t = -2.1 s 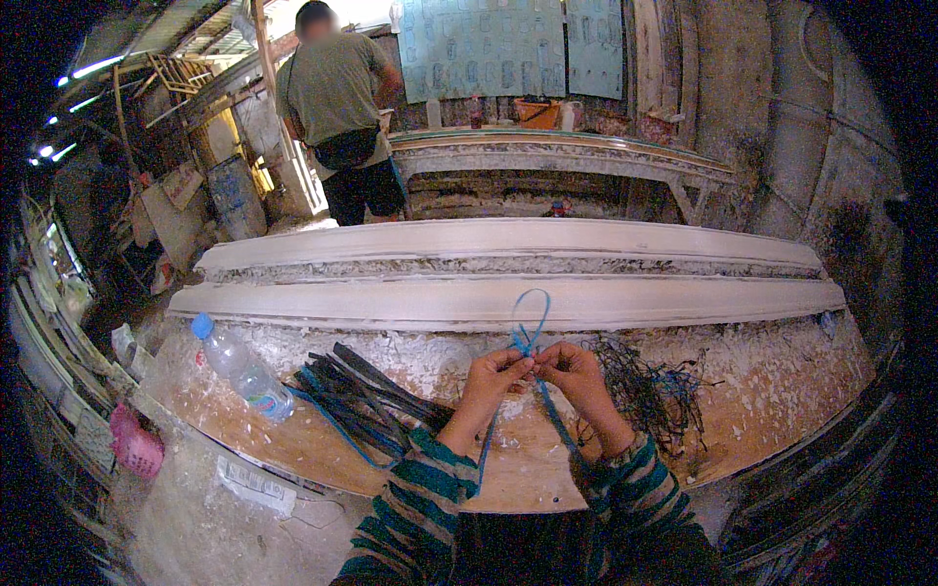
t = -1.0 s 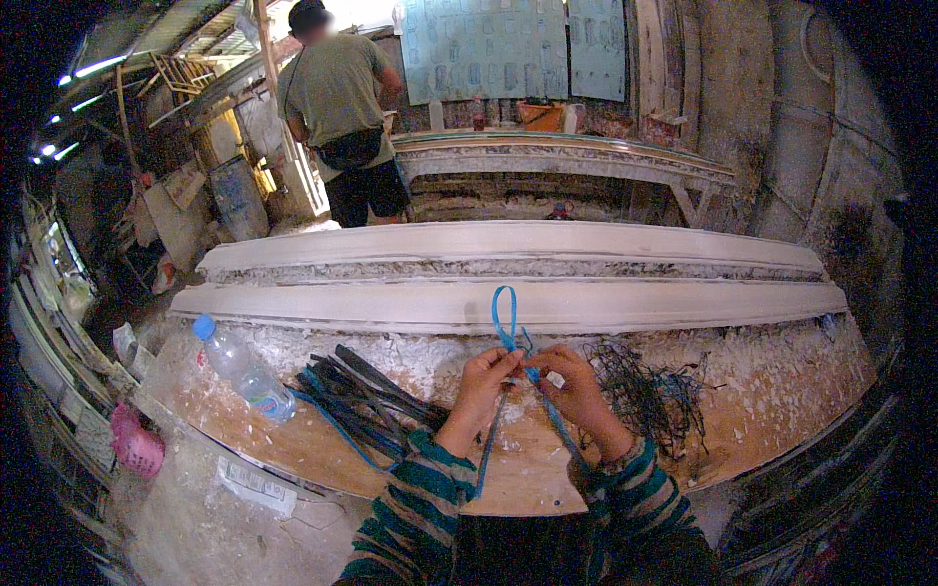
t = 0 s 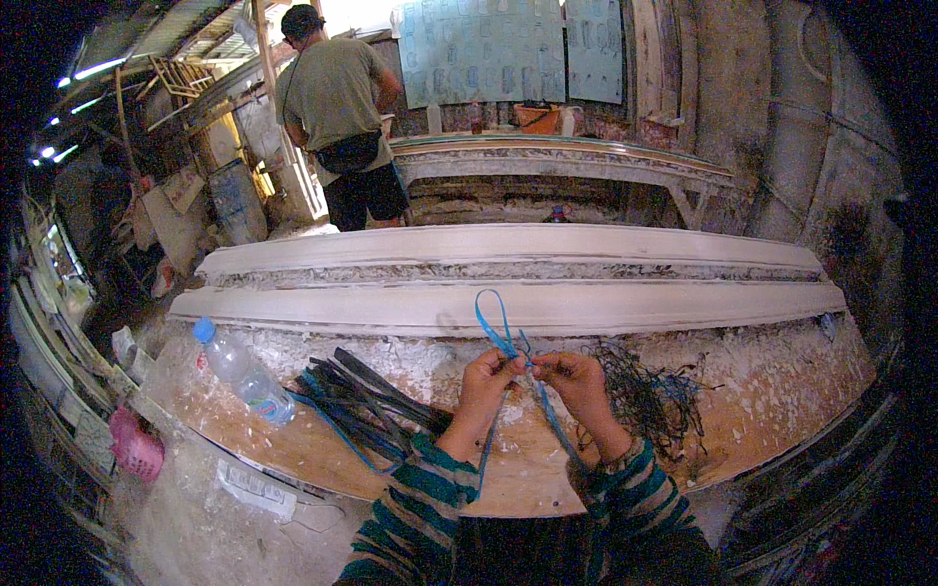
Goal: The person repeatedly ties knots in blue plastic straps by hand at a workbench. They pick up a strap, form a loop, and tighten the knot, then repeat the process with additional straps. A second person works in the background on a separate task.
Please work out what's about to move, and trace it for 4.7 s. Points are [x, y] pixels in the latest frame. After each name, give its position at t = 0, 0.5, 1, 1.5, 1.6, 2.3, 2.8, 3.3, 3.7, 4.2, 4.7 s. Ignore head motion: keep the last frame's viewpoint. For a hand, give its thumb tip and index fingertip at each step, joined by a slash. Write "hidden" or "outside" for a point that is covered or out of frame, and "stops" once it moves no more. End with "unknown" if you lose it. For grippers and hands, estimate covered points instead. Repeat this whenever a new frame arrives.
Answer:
right hand: [539, 372]/[539, 364] [535, 377]/[534, 382] [540, 367]/[541, 367] [538, 375]/[536, 368] [539, 375]/[536, 369] [535, 375]/[534, 366] [535, 374]/[533, 362] [536, 372]/[536, 362] [533, 375]/[533, 366] [530, 375]/[531, 381] [537, 372]/[533, 374]

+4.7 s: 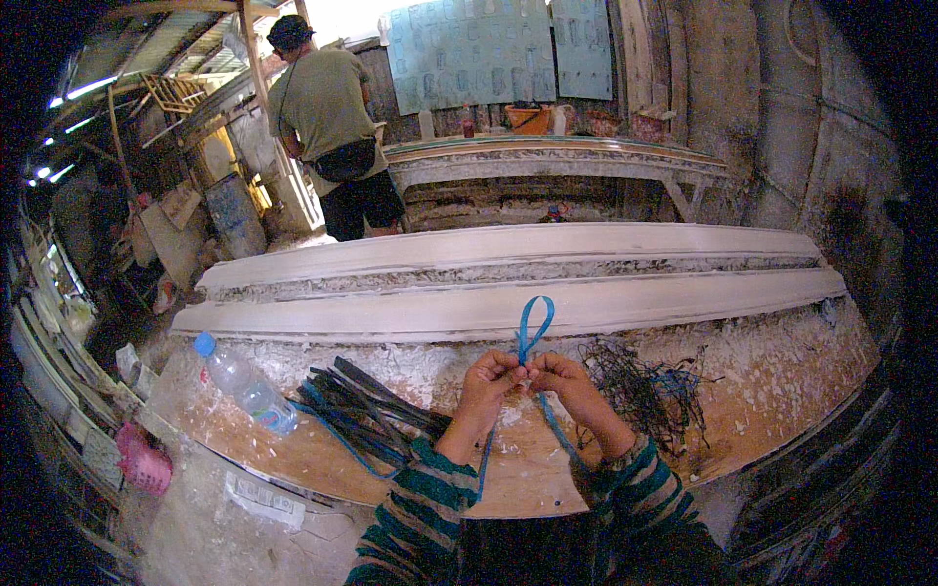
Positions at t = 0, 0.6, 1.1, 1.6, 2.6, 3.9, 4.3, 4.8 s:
blue plastic strap: [523, 362] [526, 361] [526, 360] [522, 358] [524, 365] [532, 374] stops

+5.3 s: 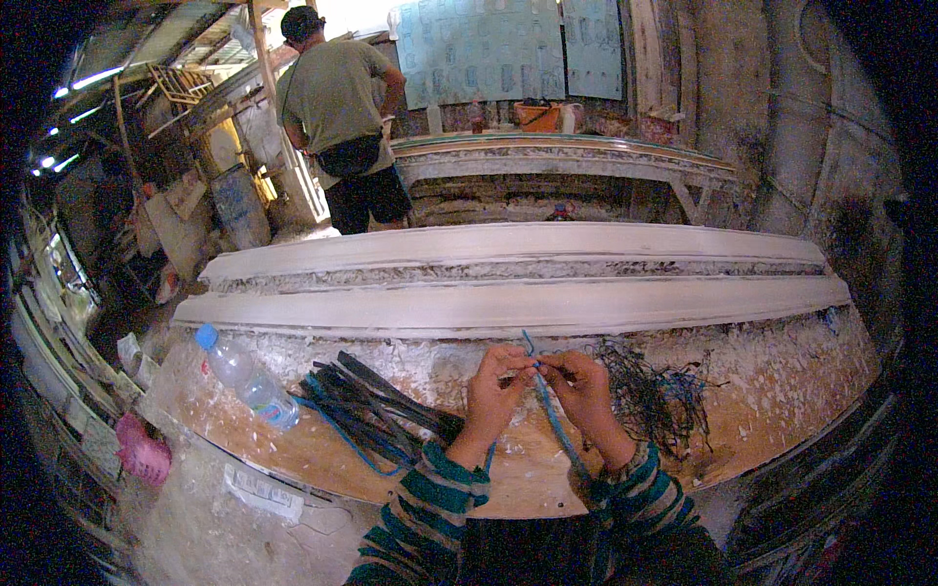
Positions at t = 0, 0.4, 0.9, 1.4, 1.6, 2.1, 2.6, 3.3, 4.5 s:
left hand: [533, 369]/[520, 355] [531, 371]/[525, 363] [533, 367]/[530, 363] [527, 368]/[532, 361] [530, 369]/[535, 361] [535, 376]/[536, 365] [540, 379]/[542, 369] [540, 380]/[540, 371] [524, 364]/[526, 361]

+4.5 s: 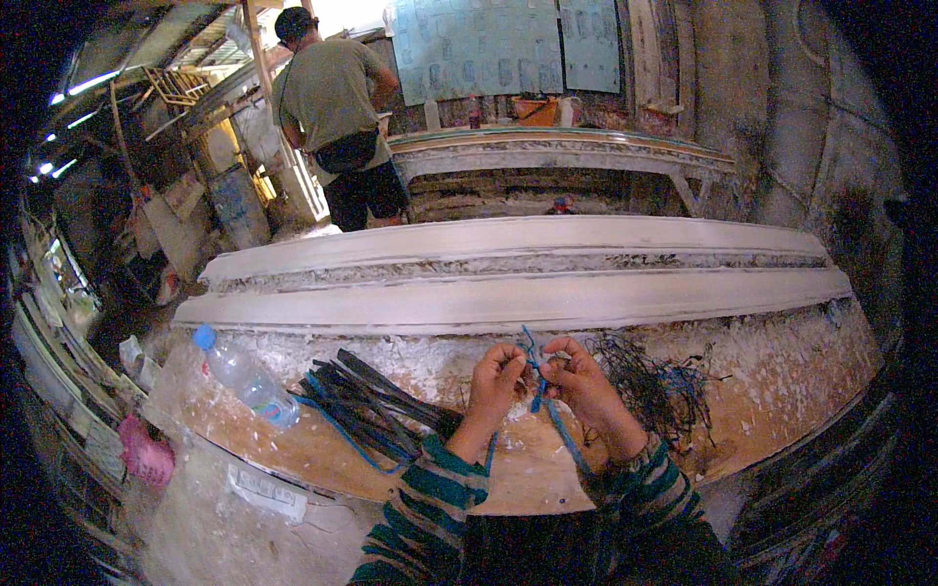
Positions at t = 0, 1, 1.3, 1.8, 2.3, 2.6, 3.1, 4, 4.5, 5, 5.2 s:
blue plastic strap: [538, 374] [534, 372] [535, 373] [534, 377] [533, 377] [534, 376] [532, 374] [538, 357] [527, 366] [551, 387] [538, 365]
left hand: [525, 359]/[526, 356] [528, 364]/[530, 359] [527, 363]/[528, 359] [525, 370]/[533, 362] [526, 370]/[532, 363] [530, 367]/[532, 361] [524, 359]/[526, 358] [527, 364]/[523, 346] [512, 356]/[507, 360] [556, 404]/[546, 400] [537, 378]/[527, 376]
right hand: [546, 366]/[548, 351] [534, 375]/[544, 362] [535, 379]/[546, 372] [542, 370]/[546, 361] [538, 370]/[541, 361] [538, 369]/[544, 363] [536, 374]/[547, 370] [570, 340]/[571, 339] [552, 371]/[547, 360] [579, 345]/[576, 329] [582, 346]/[578, 332]

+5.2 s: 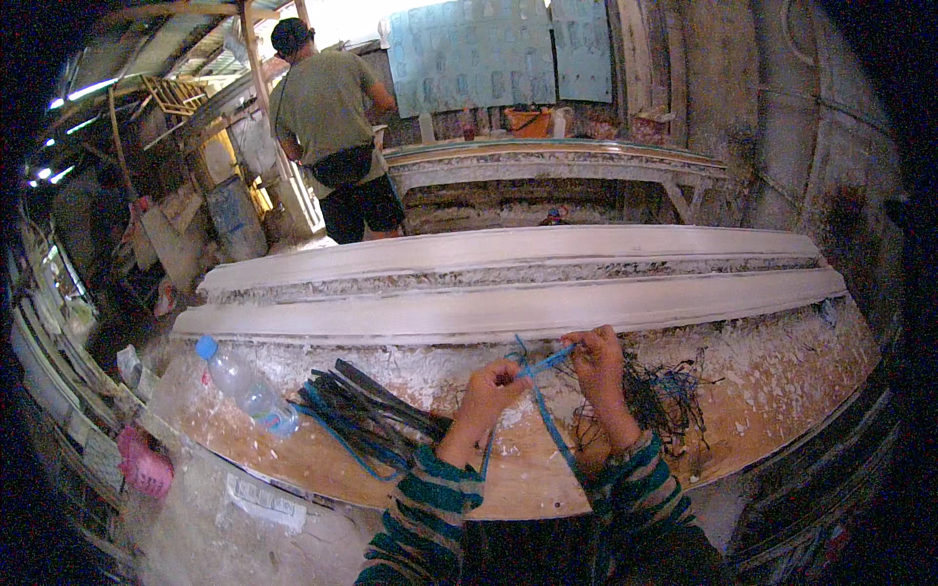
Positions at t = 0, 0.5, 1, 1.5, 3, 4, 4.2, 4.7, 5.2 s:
blue plastic strap: [531, 372] [500, 394] [529, 370] [527, 366] [531, 373] [531, 376] [538, 385] [540, 393] [513, 378]
left hand: [530, 385]/[520, 384] [483, 354]/[480, 353] [527, 381]/[522, 379] [521, 375]/[512, 377] [533, 378]/[521, 382] [531, 380]/[524, 380] [543, 393]/[534, 392] [554, 397]/[537, 402] [492, 355]/[484, 362]
right hand: [574, 353]/[569, 339] [514, 422]/[511, 411] [550, 367]/[559, 365] [566, 360]/[565, 347] [568, 349]/[568, 342] [555, 366]/[564, 364] [567, 359]/[573, 353] [569, 349]/[566, 339] [534, 399]/[532, 392]

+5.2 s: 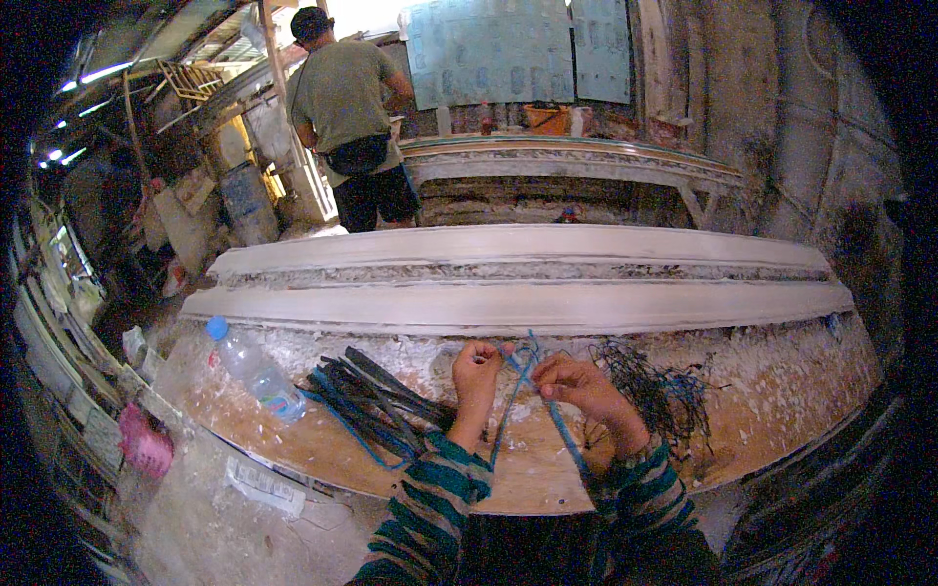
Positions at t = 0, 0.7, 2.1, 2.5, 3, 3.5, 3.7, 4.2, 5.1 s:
blue plastic strap: [525, 372] [514, 358] [527, 355] [487, 362] [498, 357] [524, 354] [537, 363] [537, 372] [525, 367]
left hand: [505, 349]/[496, 356] [495, 368]/[494, 361] [514, 360]/[519, 355] [469, 339]/[467, 333] [478, 347]/[474, 337] [505, 364]/[507, 350] [526, 380]/[530, 367] [546, 399]/[548, 387] [492, 329]/[494, 333]
right hand: [545, 394]/[543, 388] [512, 408]/[513, 397] [557, 341]/[562, 332] [509, 404]/[510, 399] [511, 401]/[510, 391] [543, 347]/[551, 344] [557, 343]/[561, 337] [554, 347]/[553, 339] [529, 383]/[536, 382]

